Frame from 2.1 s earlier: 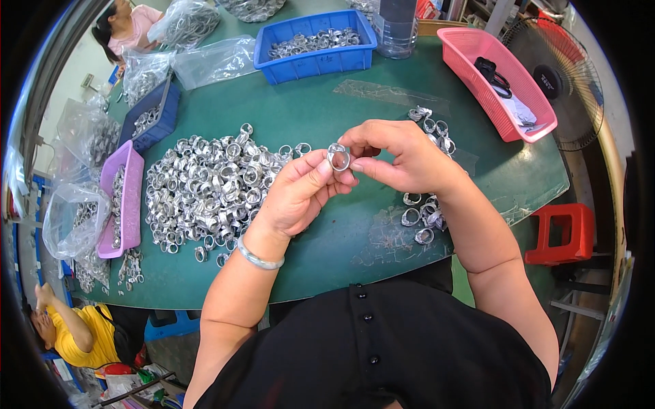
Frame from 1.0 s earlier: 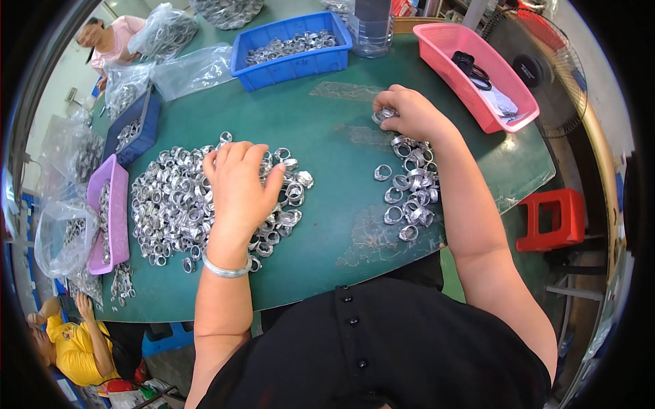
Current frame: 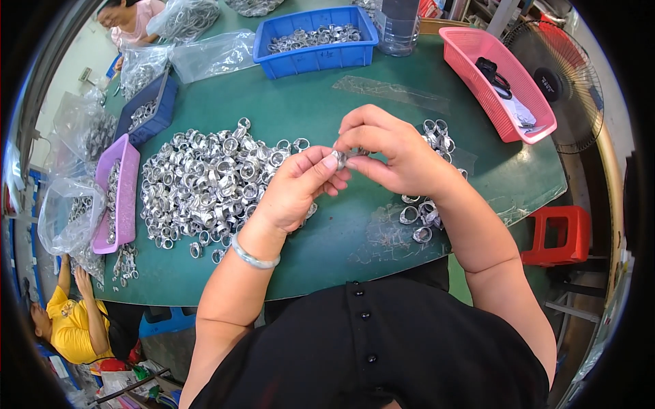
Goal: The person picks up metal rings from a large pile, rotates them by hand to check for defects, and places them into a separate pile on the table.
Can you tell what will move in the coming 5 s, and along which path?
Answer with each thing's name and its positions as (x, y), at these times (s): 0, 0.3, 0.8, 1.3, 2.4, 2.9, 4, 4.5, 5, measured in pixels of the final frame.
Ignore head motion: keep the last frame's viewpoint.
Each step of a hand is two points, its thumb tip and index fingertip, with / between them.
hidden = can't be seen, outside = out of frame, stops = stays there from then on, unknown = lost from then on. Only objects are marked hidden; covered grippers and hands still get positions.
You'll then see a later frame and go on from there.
silver metal ring: (339, 160) (330, 156) (332, 156) (329, 152) (325, 150) (328, 151) (307, 140) hidden hidden
silver metal ring: (363, 151) (365, 134) (363, 149) (361, 149) (360, 148) (361, 152) (356, 145) (353, 146) (344, 159)
left hand: (329, 156)/(344, 162) (318, 155)/(343, 153) (318, 160)/(342, 153) (312, 152)/(342, 151) (333, 164)/(321, 137) (335, 169)/(319, 139) (311, 147)/(305, 134) (282, 170)/(276, 143) (343, 176)/(334, 150)
right hand: (354, 163)/(340, 147) (363, 145)/(347, 124) (361, 157)/(345, 146) (362, 159)/(343, 143) (360, 159)/(341, 140) (359, 161)/(340, 143) (357, 160)/(338, 127) (353, 168)/(334, 116) (349, 174)/(329, 121)

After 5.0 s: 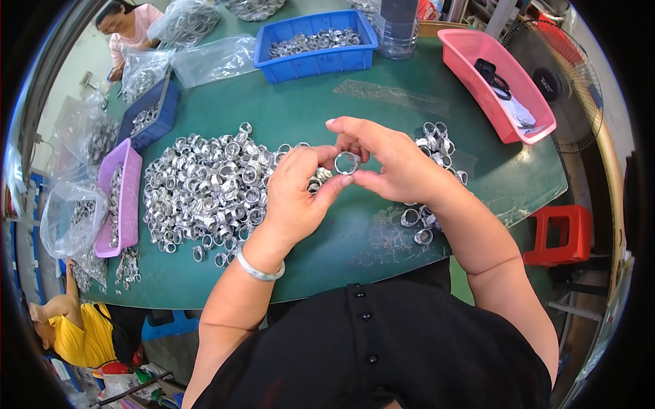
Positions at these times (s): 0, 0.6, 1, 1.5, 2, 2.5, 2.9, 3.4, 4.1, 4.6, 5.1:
silver metal ring: (346, 163) (343, 158) (327, 150) (324, 151) (325, 150) (325, 151) (323, 152) (325, 154) (283, 148) hidden hidden
silver metal ring: hidden hidden hidden hidden hidden hidden hidden hidden (403, 176) (398, 173) (358, 168)
left hand: (346, 179)/(337, 154) (338, 173)/(331, 143) (315, 160)/(330, 146) (305, 154)/(333, 152) (302, 152)/(332, 154) (304, 153)/(332, 156) (300, 153)/(330, 159) (302, 154)/(333, 158) (282, 159)/(276, 146) (274, 187)/(265, 168) (350, 186)/(338, 165)
right hand: (351, 177)/(331, 125) (352, 171)/(334, 118) (355, 163)/(340, 125) (355, 160)/(343, 134) (353, 165)/(344, 142) (354, 166)/(345, 146) (353, 169)/(345, 149) (354, 170)/(347, 151) (398, 112)/(390, 94) (400, 180)/(396, 163) (369, 163)/(349, 153)

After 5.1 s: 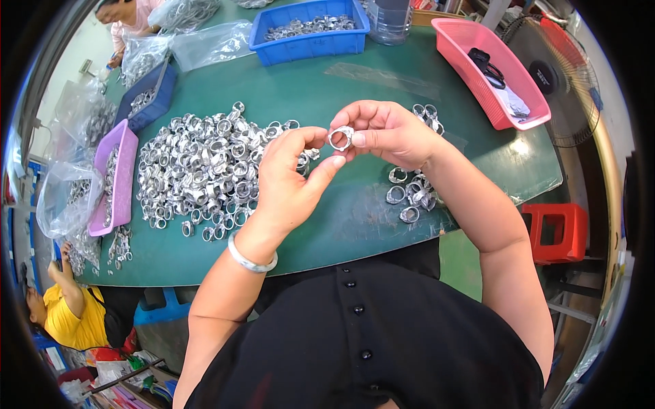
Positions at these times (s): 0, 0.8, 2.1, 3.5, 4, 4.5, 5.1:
silver metal ring: (341, 138) (347, 138) (338, 171) hidden hidden hidden hidden
left hand: (335, 160)/(324, 139) (337, 153)/(333, 131) (313, 169)/(333, 172) (223, 167)/(209, 157) (233, 177)/(214, 159) (244, 229)/(216, 205) (244, 222)/(214, 198)
right hand: (354, 137)/(335, 127) (359, 143)/(344, 129) (349, 174)/(335, 154) (355, 166)/(341, 152) (385, 167)/(371, 155) (406, 217)/(395, 204) (205, 284)/(156, 280)

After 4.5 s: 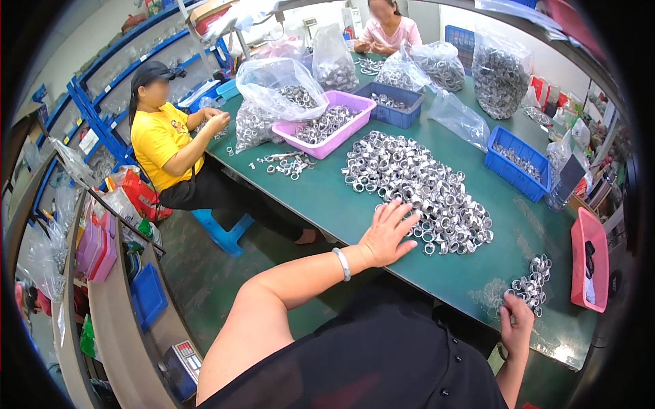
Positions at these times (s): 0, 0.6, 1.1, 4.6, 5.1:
left hand: (412, 243)/(417, 214) (418, 240)/(418, 209) (416, 242)/(415, 213) (366, 297)/(384, 275) (393, 305)/(431, 276)
right hand: (504, 310)/(507, 296) (498, 230)/(479, 207) (576, 255)/(582, 233) unknown

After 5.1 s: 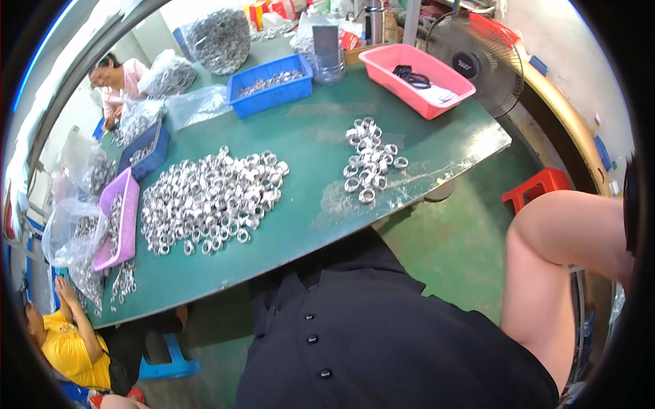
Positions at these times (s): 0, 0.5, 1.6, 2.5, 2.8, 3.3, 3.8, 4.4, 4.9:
silver metal ring: hidden hidden (317, 151) (295, 148) (297, 149) (292, 149) (291, 148) (287, 152) (287, 160)

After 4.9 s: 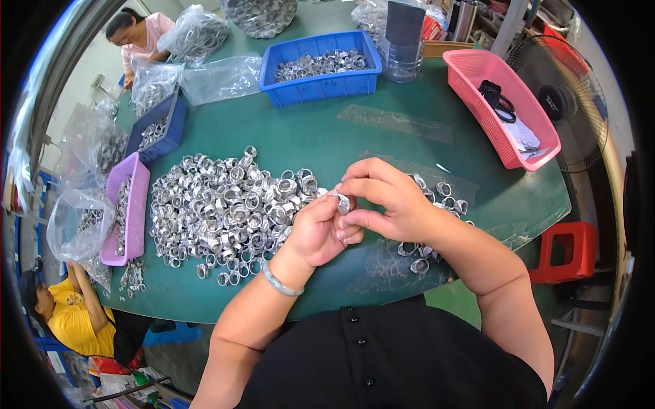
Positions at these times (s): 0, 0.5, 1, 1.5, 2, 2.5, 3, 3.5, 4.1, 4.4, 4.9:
silver metal ring: (341, 202) (344, 206) (344, 206) (346, 205) (326, 225) (300, 258) (275, 291) (270, 296) (274, 284) stops
left hand: (335, 192)/(344, 203) (343, 195)/(348, 210) (346, 197)/(345, 220) (338, 187)/(347, 219) (312, 215)/(333, 234) (284, 250)/(306, 265) (258, 279)/(284, 299) (253, 280)/(279, 300) (260, 273)/(278, 287) stops
right hand: (351, 215)/(343, 187) (352, 214)/(349, 195) (353, 211)/(350, 193) (357, 208)/(351, 195) (339, 226)/(334, 218) (312, 263)/(312, 258) (287, 298)/(286, 293) (282, 306)/(279, 304) (282, 292)/(282, 286) (282, 288)/(284, 284) (280, 285)/(282, 281)

